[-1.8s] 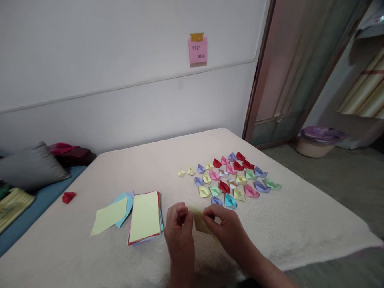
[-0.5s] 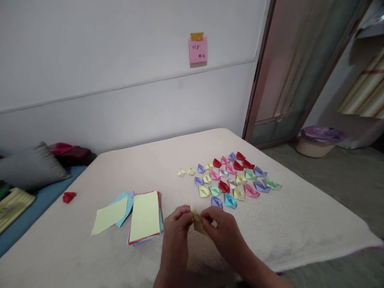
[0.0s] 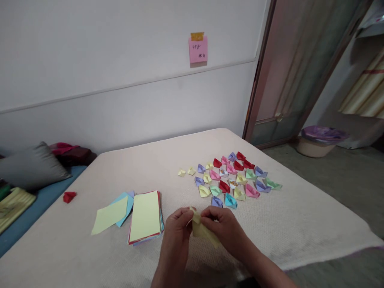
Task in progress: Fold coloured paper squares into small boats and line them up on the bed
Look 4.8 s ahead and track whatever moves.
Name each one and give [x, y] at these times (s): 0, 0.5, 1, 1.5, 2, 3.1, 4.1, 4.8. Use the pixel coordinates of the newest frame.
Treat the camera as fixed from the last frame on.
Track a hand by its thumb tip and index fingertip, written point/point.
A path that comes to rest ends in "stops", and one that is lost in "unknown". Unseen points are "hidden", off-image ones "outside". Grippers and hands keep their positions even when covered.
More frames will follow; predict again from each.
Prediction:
pale yellow folded paper: [202, 228] [204, 231] [207, 236] [208, 234] [204, 226] [196, 217] stops
left hand: [195, 211]/[196, 214] [194, 212]/[194, 212] [197, 220]/[197, 215] [199, 210]/[195, 224] [202, 214]/[201, 223] [198, 212]/[198, 213] [199, 212]/[201, 210] [197, 211]/[198, 213]
right hand: [202, 218]/[200, 224] [204, 222]/[203, 225] [205, 227]/[203, 228] [206, 224]/[204, 225] [206, 220]/[205, 222] [207, 217]/[206, 212] [207, 218]/[202, 208] [209, 214]/[207, 213]

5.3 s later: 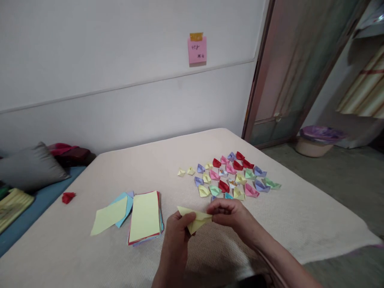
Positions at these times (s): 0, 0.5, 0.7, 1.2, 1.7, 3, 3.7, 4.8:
pale yellow folded paper: [196, 218] [195, 218] [196, 216] [197, 220] [197, 220] [206, 217] [210, 233] [210, 232]
left hand: [198, 212]/[197, 215] [195, 212]/[194, 214] [196, 212]/[196, 215] [198, 214]/[198, 216] [198, 216]/[198, 218] [194, 209]/[201, 217] [202, 213]/[203, 220] [201, 218]/[205, 218]
right hand: [212, 218]/[209, 213] [210, 218]/[211, 227] [212, 207]/[211, 212] [208, 221]/[209, 219] [207, 225]/[207, 219] [208, 211]/[213, 219] [205, 219]/[208, 227] [205, 218]/[210, 225]

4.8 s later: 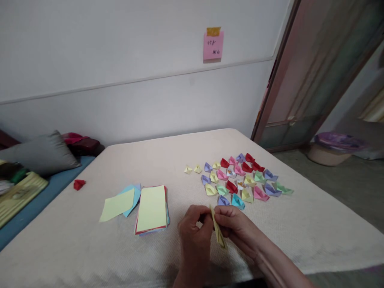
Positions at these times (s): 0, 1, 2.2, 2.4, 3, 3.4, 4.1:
pale yellow folded paper: [218, 230] [217, 235] [220, 235] [213, 224] [204, 211] [203, 210] [201, 207]
left hand: [209, 215]/[213, 216] [206, 210]/[207, 221] [211, 218]/[208, 225] [204, 211]/[201, 220] [194, 204]/[193, 214] [197, 208]/[195, 208] [197, 208]/[194, 203]
right hand: [213, 216]/[217, 223] [211, 222]/[215, 229] [209, 220]/[218, 228] [213, 211]/[225, 225] [215, 213]/[213, 206] [218, 212]/[214, 211] [220, 209]/[213, 213]

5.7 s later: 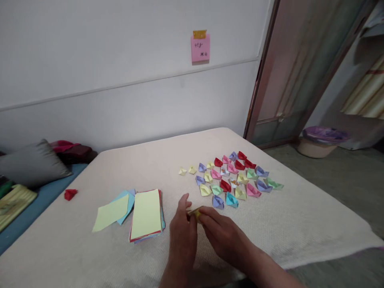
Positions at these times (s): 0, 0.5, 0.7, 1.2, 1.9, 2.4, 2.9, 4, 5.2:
pale yellow folded paper: [196, 214] [203, 220] [208, 221] [209, 224] [213, 230] [215, 204] [213, 208] [207, 212] [205, 216]
left hand: [193, 210]/[188, 196] [196, 212]/[197, 202] [204, 218]/[202, 199] [203, 220]/[199, 196] [203, 220]/[196, 194] [204, 210]/[208, 223] [205, 214]/[208, 225] [205, 217]/[204, 211] [200, 211]/[199, 216]
right hand: [207, 225]/[193, 218] [206, 217]/[205, 224] [209, 215]/[209, 222] [208, 216]/[211, 214] [209, 218]/[211, 221] [220, 193]/[222, 205] [215, 198]/[223, 210] [210, 208]/[216, 211] [209, 211]/[213, 213]

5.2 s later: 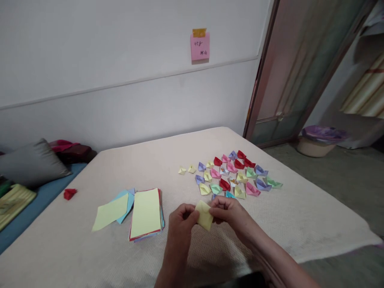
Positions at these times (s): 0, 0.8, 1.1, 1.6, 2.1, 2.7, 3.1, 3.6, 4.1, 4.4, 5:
pale yellow folded paper: [204, 215] [205, 212] [204, 208] [204, 206] [205, 208] [206, 209] [206, 209] [204, 207] [203, 206] [203, 206] [204, 209]
left hand: [199, 210]/[199, 215] [203, 214]/[203, 211] [199, 212]/[200, 211] [202, 213]/[199, 213] [202, 212]/[199, 208] [202, 213]/[201, 210] [203, 213]/[201, 210] [201, 212]/[199, 209] [201, 210]/[191, 201] [198, 206]/[203, 209] [204, 211]/[206, 216]
right hand: [209, 209]/[213, 212] [210, 212]/[208, 211] [215, 211]/[211, 211] [210, 210]/[210, 204] [213, 208]/[210, 207] [214, 207]/[215, 210] [214, 208]/[216, 212] [215, 202]/[215, 212] [211, 202]/[214, 214] [211, 202]/[213, 214] [208, 206]/[211, 215]

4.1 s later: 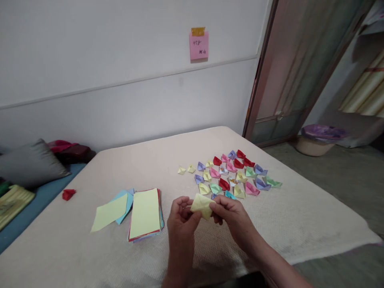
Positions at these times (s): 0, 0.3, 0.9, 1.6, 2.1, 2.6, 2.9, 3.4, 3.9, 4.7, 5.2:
pale yellow folded paper: [202, 206] [202, 206] [203, 209] [202, 212] [199, 206] [202, 208] [201, 209] [201, 210] [201, 212] [207, 224] [208, 228]
left hand: [201, 209]/[190, 200] [197, 205]/[202, 209] [203, 210]/[206, 216] [205, 214]/[206, 219] [203, 213]/[195, 198] [204, 211]/[202, 209] [202, 210]/[202, 211] [196, 208]/[198, 210] [197, 208]/[200, 212] [199, 215]/[202, 217] [198, 218]/[198, 222]
right hand: [210, 202]/[214, 214] [210, 202]/[213, 213] [207, 206]/[211, 215] [210, 210]/[210, 210] [208, 212]/[206, 205] [210, 208]/[208, 208] [211, 207]/[211, 213] [210, 209]/[213, 215] [205, 210]/[206, 215] [206, 219]/[205, 222] [207, 224]/[205, 224]

